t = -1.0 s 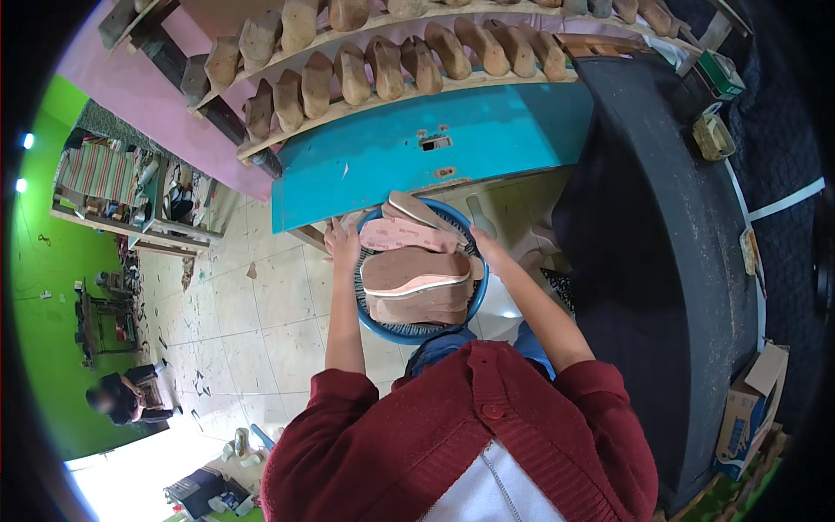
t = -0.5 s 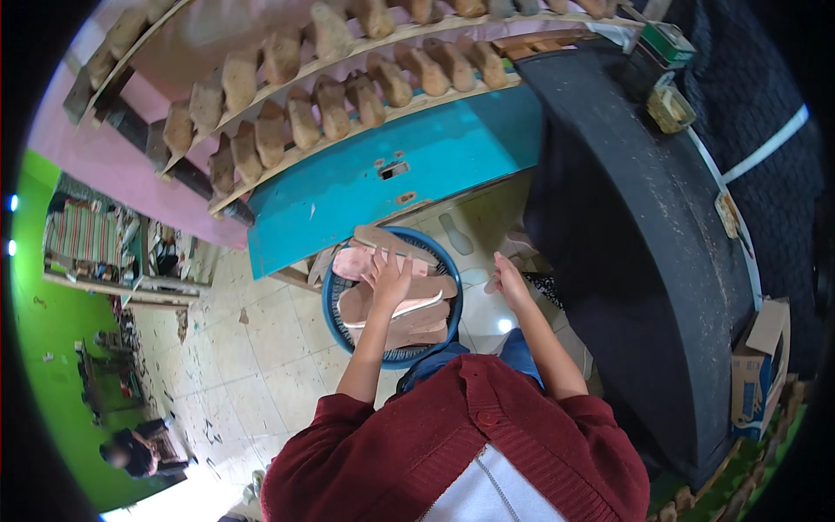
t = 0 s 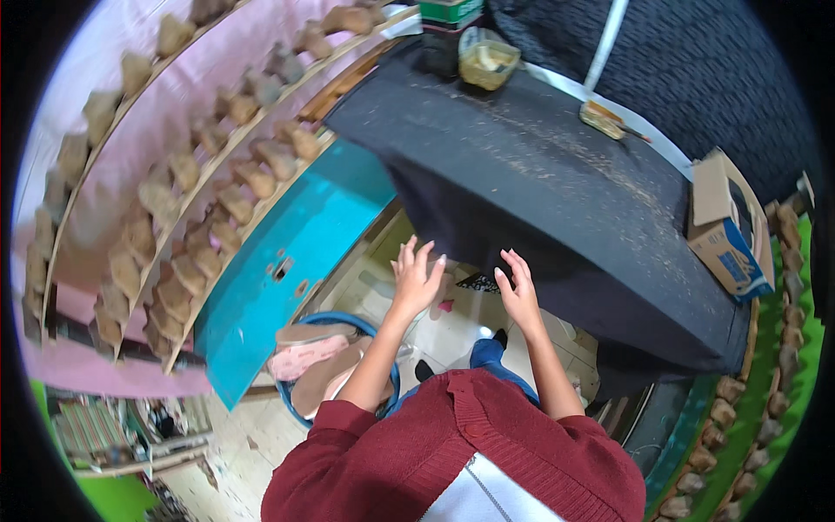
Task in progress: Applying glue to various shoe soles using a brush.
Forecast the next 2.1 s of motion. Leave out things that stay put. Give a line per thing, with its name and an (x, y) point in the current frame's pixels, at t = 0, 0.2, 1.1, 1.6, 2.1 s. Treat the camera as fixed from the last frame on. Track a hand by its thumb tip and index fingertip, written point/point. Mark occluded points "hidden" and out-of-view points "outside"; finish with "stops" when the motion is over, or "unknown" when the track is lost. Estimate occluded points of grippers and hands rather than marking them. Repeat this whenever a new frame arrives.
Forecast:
left hand: (444, 263)/(431, 244) (516, 241)/(507, 221) (695, 236)/(695, 218) (713, 226)/(713, 213) (712, 208)/(710, 196)
right hand: (500, 272)/(504, 253) (559, 264)/(561, 254) (738, 248)/(737, 251) (718, 214)/(726, 221) (708, 217)/(719, 223)

